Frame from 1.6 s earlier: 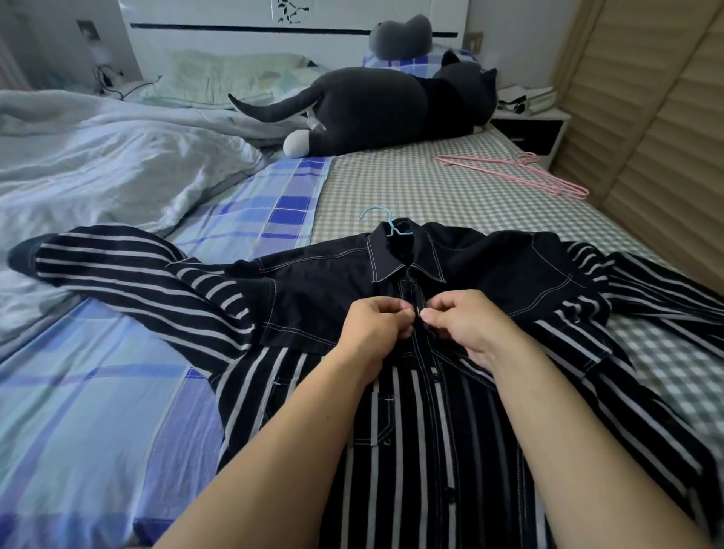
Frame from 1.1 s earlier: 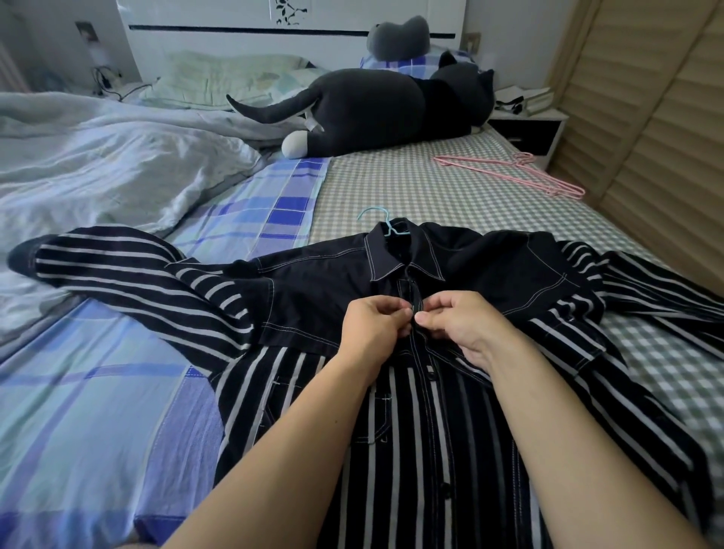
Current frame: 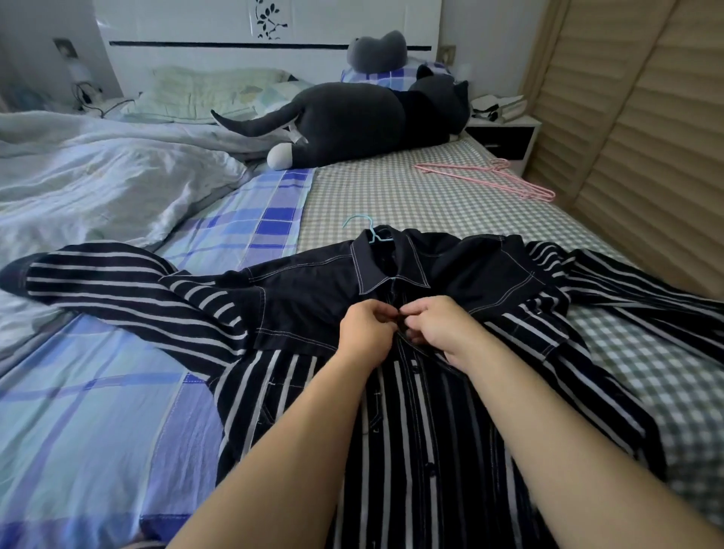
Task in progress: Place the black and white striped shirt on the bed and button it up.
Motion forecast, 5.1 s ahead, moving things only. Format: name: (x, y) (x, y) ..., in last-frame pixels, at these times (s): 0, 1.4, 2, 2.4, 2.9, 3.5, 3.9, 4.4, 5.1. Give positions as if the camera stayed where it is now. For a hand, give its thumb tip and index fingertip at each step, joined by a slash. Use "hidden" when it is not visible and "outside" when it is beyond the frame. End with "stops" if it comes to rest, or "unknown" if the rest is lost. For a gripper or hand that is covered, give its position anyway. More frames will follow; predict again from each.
black and white striped shirt: (402, 364) (415, 382) (419, 383) (417, 383) (419, 382) (417, 381) stops
left hand: (391, 329)/(398, 317) (386, 386)/(395, 380) (418, 382)/(412, 379) (410, 378)/(411, 380) (408, 374)/(413, 377) (412, 375)/(413, 375) (413, 373)/(413, 373) (405, 366)/(411, 373) (408, 372)/(399, 360)
right hand: (406, 322)/(399, 318) (440, 380)/(445, 382) (440, 400)/(415, 384) (417, 386)/(419, 388) (422, 376)/(420, 375) (419, 373)/(415, 373) (414, 379)/(417, 373) (420, 394)/(416, 377) (416, 371)/(419, 374)

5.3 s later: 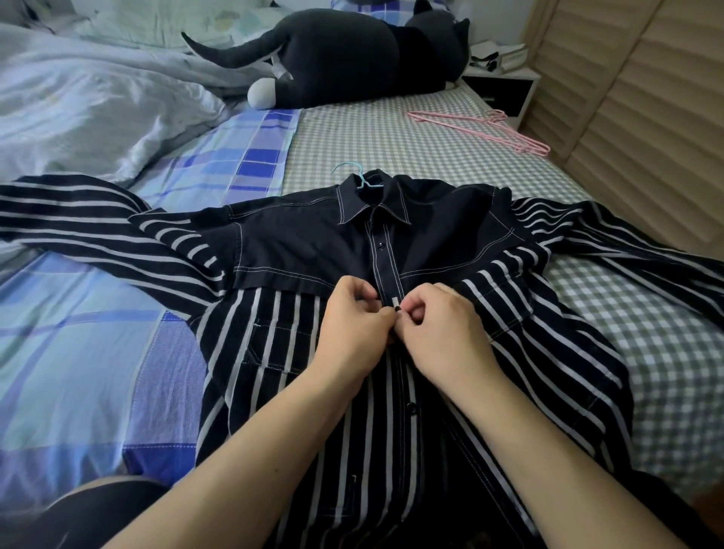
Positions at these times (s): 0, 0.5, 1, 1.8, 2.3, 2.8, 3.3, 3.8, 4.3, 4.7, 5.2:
black and white striped shirt: (397, 321) (404, 320) (396, 341) (400, 372) (405, 358) (402, 357) (399, 349) (400, 348) (400, 347) (400, 345) (401, 340)
left hand: (387, 315)/(376, 299) (399, 307)/(388, 304) (390, 379)/(396, 385) (388, 450)/(397, 436) (408, 414)/(402, 389) (407, 411)/(404, 395) (401, 412)/(406, 397) (410, 396)/(402, 400) (406, 403)/(412, 416) (408, 405)/(412, 417) (407, 395)/(414, 420)
right hand: (399, 309)/(403, 312) (426, 310)/(416, 304) (521, 353)/(511, 348) (489, 460)/(482, 454) (461, 413)/(457, 396) (426, 416)/(433, 407) (426, 408)/(425, 419) (429, 410)/(424, 417) (427, 409)/(416, 403) (425, 413)/(415, 408) (427, 430)/(419, 407)

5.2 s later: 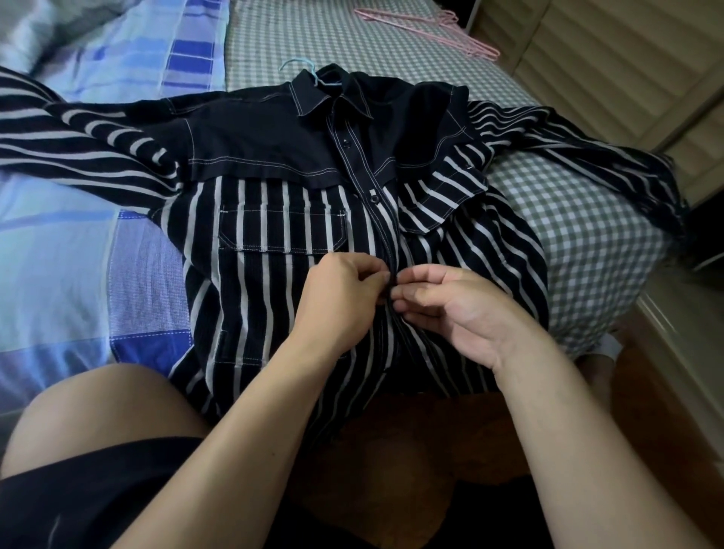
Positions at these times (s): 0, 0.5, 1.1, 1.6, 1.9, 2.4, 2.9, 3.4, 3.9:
black and white striped shirt: (371, 231) (371, 232) (372, 232) (370, 241) (370, 241) (351, 250) (357, 191) (364, 211) (401, 227)
left hand: (383, 269)/(392, 286) (380, 258)/(379, 275) (382, 262)/(390, 262) (307, 237)/(333, 230) (241, 134)/(272, 131) (256, 114)/(244, 109) (294, 130)/(288, 123) (269, 241)/(235, 192) (230, 369)/(221, 391)
right hand: (402, 296)/(394, 280) (384, 279)/(387, 278) (400, 274)/(396, 276) (445, 196)/(448, 215) (434, 78)/(422, 91) (384, 110)/(370, 93) (381, 64)/(393, 65) (439, 278)/(453, 223) (627, 244)/(635, 235)

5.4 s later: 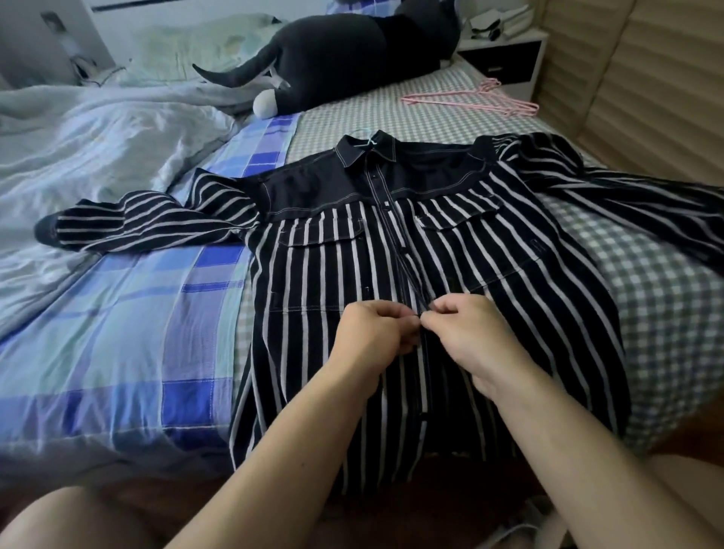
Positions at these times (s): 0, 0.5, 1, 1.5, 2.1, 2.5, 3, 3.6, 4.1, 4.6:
black and white striped shirt: (409, 277) (408, 275) (406, 276) (405, 275) (404, 278) (410, 289) stops
left hand: (413, 324)/(417, 328) (411, 318)/(415, 320) (409, 318)/(413, 320) (408, 300)/(407, 311) (397, 312)/(399, 312) (386, 425)/(399, 422) (408, 411)/(403, 392) (422, 419)/(422, 400) (410, 409)/(422, 416) (420, 419)/(426, 415)
right hand: (428, 319)/(437, 334) (418, 310)/(420, 302) (417, 322)/(421, 311) (414, 325)/(410, 317) (418, 311)/(415, 320) (469, 353)/(481, 370) (437, 402)/(447, 396) (479, 423)/(457, 417) (443, 412)/(459, 421) (432, 414)/(436, 401)

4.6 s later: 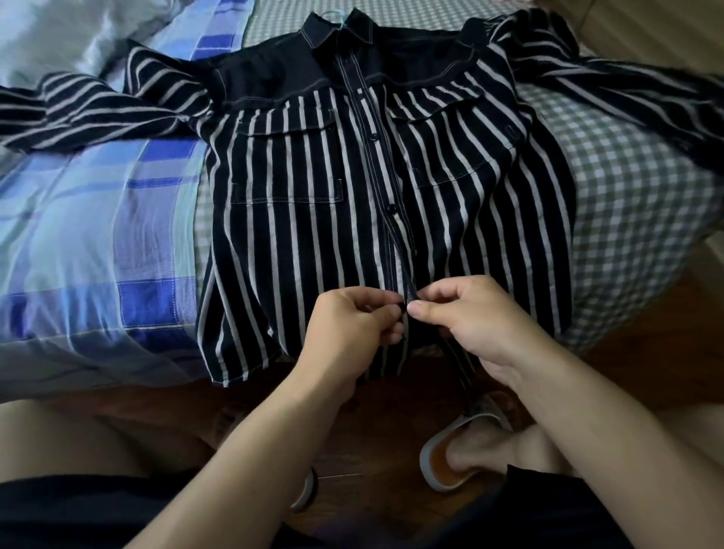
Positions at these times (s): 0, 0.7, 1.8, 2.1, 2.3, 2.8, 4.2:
black and white striped shirt: (385, 183) (384, 184) (384, 186) (386, 184) (385, 185) (383, 189) (355, 127)
left hand: (392, 311)/(399, 306) (393, 312)/(395, 308) (393, 286)/(387, 292) (387, 296)/(377, 292) (381, 299)/(379, 295) (307, 339)/(261, 323) (274, 135)/(231, 84)
right hand: (404, 306)/(409, 296) (403, 309)/(405, 306) (397, 307)/(396, 303) (398, 296)/(399, 310) (399, 301)/(403, 307) (497, 267)/(570, 228) (483, 68)/(516, 65)

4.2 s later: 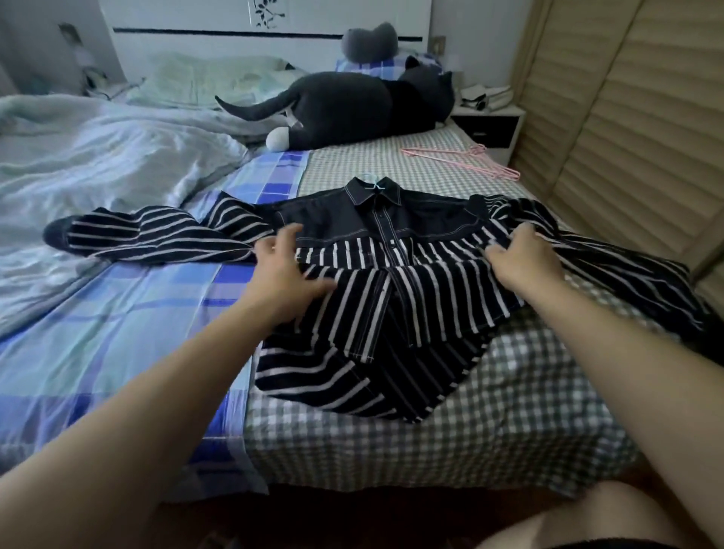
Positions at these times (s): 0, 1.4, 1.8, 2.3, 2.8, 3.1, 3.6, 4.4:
black and white striped shirt: (390, 272) (299, 232) (334, 270) (371, 293) (375, 282) (379, 286) (393, 289) (393, 292)
left hand: (334, 281)/(305, 241) (128, 319)/(131, 308) (160, 254)/(163, 233) (333, 359)/(334, 317) (341, 338)/(334, 318) (315, 291)/(296, 276) (373, 310)/(401, 280) (400, 319)/(388, 331)
right hand: (491, 243)/(514, 241) (158, 240)/(163, 234) (322, 167)/(323, 185) (420, 263)/(440, 221) (427, 184)/(440, 194) (495, 251)/(490, 248) (516, 320)/(495, 283) (410, 324)/(423, 313)

